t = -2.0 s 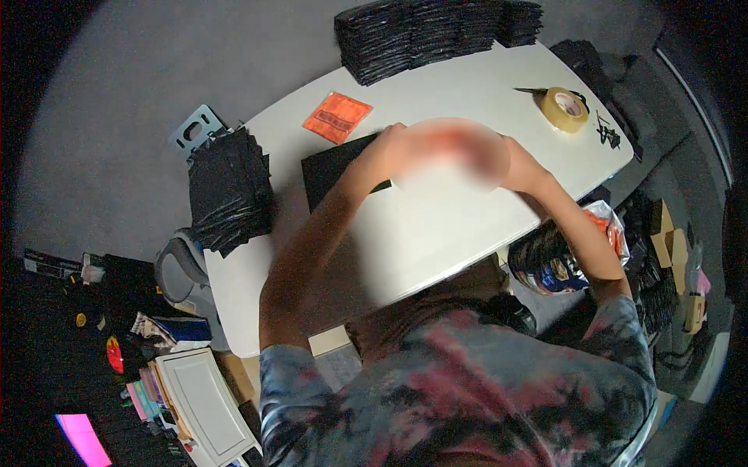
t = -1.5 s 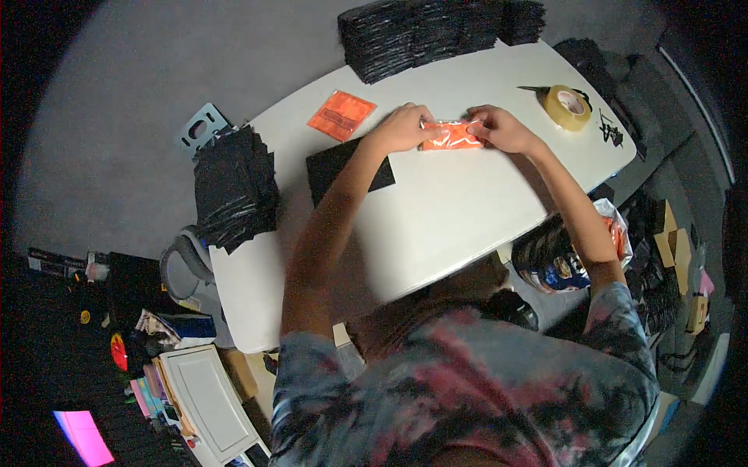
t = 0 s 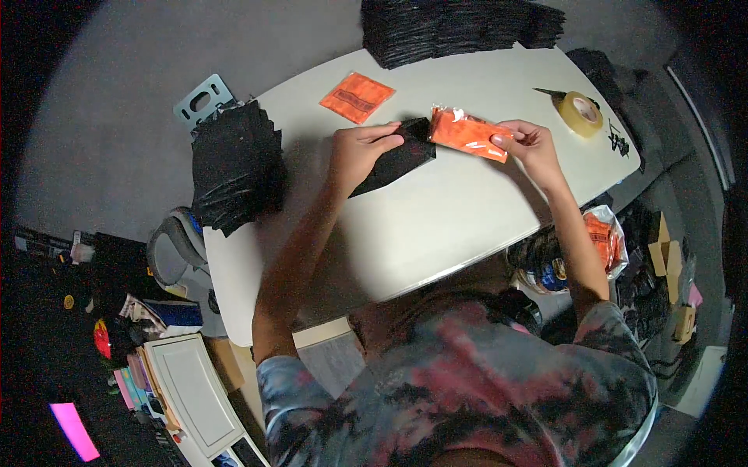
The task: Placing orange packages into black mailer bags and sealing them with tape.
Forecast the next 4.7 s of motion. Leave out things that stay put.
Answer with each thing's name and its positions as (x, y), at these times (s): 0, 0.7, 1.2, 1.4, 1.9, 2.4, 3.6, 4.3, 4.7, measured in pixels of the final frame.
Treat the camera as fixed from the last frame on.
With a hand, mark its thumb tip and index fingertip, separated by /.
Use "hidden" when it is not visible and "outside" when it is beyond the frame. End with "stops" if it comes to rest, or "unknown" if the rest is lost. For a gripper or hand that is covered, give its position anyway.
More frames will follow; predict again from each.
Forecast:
orange package: (470, 134) (459, 158) (453, 152) (450, 141) (449, 139) (454, 140) hidden hidden hidden
black mailer bag: (392, 159) (405, 163) (395, 142) (394, 136) (389, 137) (397, 138) (403, 127) (390, 136) (398, 141)
left hand: (399, 142)/(396, 128) (419, 146)/(420, 134) (416, 147)/(419, 134) (415, 142)/(414, 126) (422, 142)/(422, 125) (430, 147)/(432, 132) (396, 118)/(370, 78) (387, 104)/(387, 103) (394, 111)/(392, 99)
right hand: (493, 138)/(491, 130) (467, 159)/(466, 147) (452, 148)/(451, 140) (453, 149)/(453, 134) (443, 145)/(449, 132) (442, 142)/(448, 130) (420, 99)/(419, 90) (427, 106)/(428, 90) (417, 104)/(417, 98)

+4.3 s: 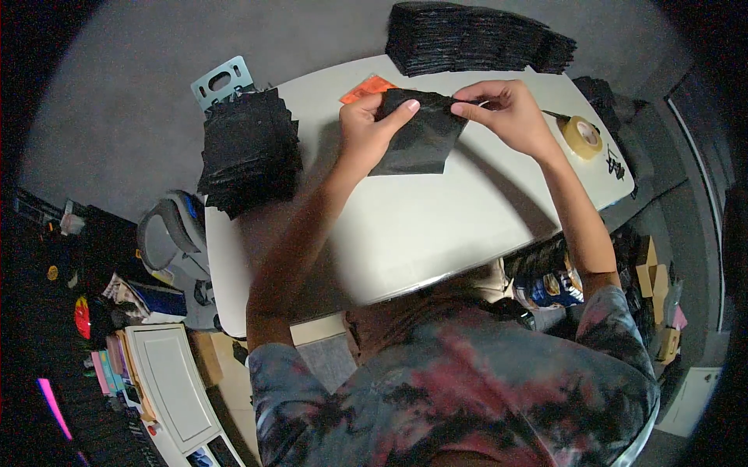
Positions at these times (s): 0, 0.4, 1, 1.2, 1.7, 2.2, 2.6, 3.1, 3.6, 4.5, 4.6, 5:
black mailer bag: (416, 134) (425, 139) (439, 155) (442, 159) (438, 156) (433, 133) (431, 110) (405, 148) (425, 173) (424, 174) (425, 173) (436, 176)
left hand: (414, 105)/(413, 105) (421, 112)/(418, 102) (431, 147)/(421, 110) (436, 138)/(430, 120) (434, 124)/(422, 107) (381, 81)/(382, 69) (365, 77)/(373, 65) (331, 69)/(354, 66) (421, 168)/(421, 140) (430, 172)/(419, 142) (430, 173)/(419, 143) (429, 165)/(415, 131)
right hand: (451, 112)/(452, 98) (444, 109)/(443, 104) (450, 135)/(452, 127) (452, 133)/(453, 117) (452, 132)/(460, 122) (460, 108)/(464, 99) (450, 93)/(453, 83) (460, 136)/(447, 140) (419, 176)/(423, 138) (421, 182)/(429, 141) (422, 184)/(431, 143) (457, 140)/(460, 121)

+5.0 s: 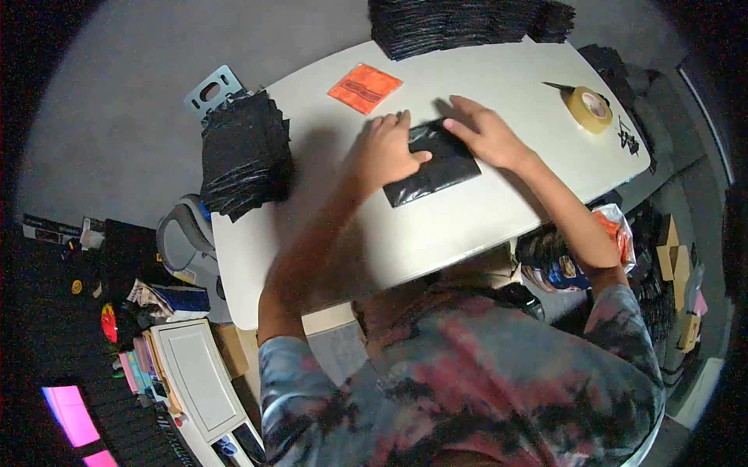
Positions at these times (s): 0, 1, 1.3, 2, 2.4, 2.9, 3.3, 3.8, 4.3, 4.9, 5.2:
black mailer bag: (430, 162) (415, 101) (421, 127) (433, 170) (430, 169) (431, 175) (433, 177) stops
left hand: (423, 151)/(406, 117) (401, 134)/(373, 49) (416, 113)/(408, 88) (413, 147)/(400, 135) (405, 150)/(394, 139) (397, 153)/(388, 148) (403, 154)/(402, 146) (396, 166)/(401, 157) (396, 169)/(401, 161) (408, 180)/(407, 165) (408, 180)/(405, 165)
right hand: (446, 123)/(451, 102) (434, 66)/(430, 57) (434, 100)/(427, 79) (449, 144)/(456, 136) (451, 141)/(462, 137) (453, 142)/(468, 138) (460, 144)/(460, 139) (469, 152)/(466, 148) (464, 165)/(450, 157) (448, 170)/(434, 147) (444, 182)/(432, 153)

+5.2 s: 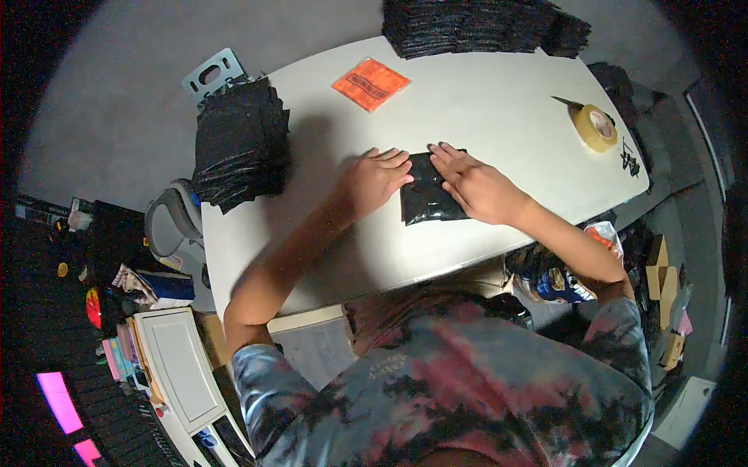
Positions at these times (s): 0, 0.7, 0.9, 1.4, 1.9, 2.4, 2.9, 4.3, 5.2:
black mailer bag: (437, 187) (435, 188) (434, 188) (435, 190) (434, 189) (438, 188) (418, 178) (375, 191) (421, 175)
piece of clear tape: hidden hidden hidden hidden hidden hidden hidden (252, 316) (417, 144)
left hand: (409, 182)/(408, 166) (421, 179)/(419, 145) (419, 184)/(416, 151) (423, 184)/(418, 152) (410, 184)/(416, 160) (414, 184)/(416, 165) (414, 190)/(408, 186) (253, 319)/(259, 318) (420, 185)/(410, 140)
right hand: (447, 187)/(437, 156) (421, 203)/(423, 157) (420, 203)/(421, 155) (433, 195)/(433, 152) (432, 199)/(433, 159) (443, 201)/(442, 164) (438, 182)/(423, 160) (397, 184)/(377, 166) (441, 175)/(429, 149)

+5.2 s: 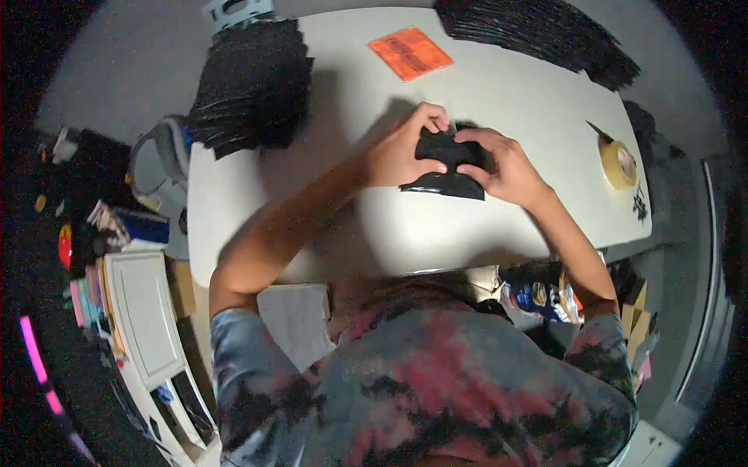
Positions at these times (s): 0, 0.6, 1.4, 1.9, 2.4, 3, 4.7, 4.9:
left hand: (441, 172)/(443, 122) (443, 174)/(449, 130) (440, 118)/(430, 131) (437, 119)/(443, 129) (438, 119)/(431, 129) (441, 124)/(426, 132) (418, 131)/(398, 130) (409, 99)/(393, 110)
right hand: (465, 167)/(461, 136) (470, 128)/(463, 135) (462, 124)/(465, 137) (468, 110)/(459, 132) (460, 125)/(461, 139) (460, 131)/(464, 138) (426, 185)/(435, 134) (425, 194)/(432, 134)

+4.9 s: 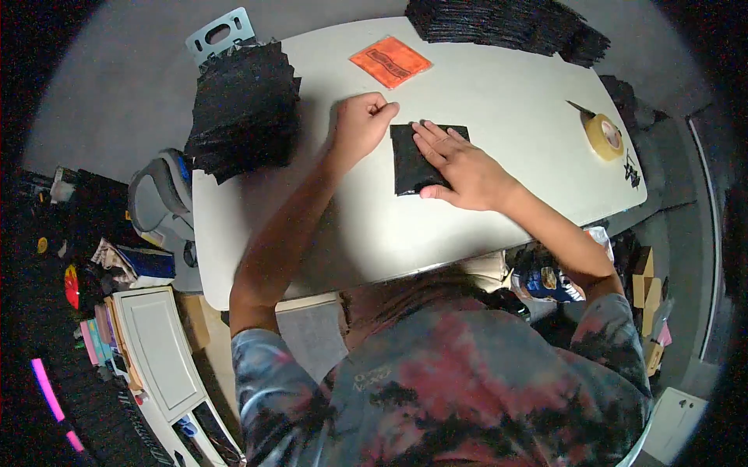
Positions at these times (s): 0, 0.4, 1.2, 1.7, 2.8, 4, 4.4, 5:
black mailer bag: (430, 159) (427, 160) (461, 114) hidden (465, 108) (377, 34) stops
orange package: (390, 62) (390, 62) (390, 62) (388, 62) (378, 95) (366, 100) (369, 100) (373, 96)
left hand: (394, 107)/(380, 120) (384, 92)/(373, 108) (374, 97)/(380, 91) (402, 120)/(395, 86) (367, 107)/(370, 100) (370, 112)/(375, 94) stops
right hand: (422, 194)/(420, 136) (430, 192)/(434, 126) (496, 78)/(501, 47) unknown

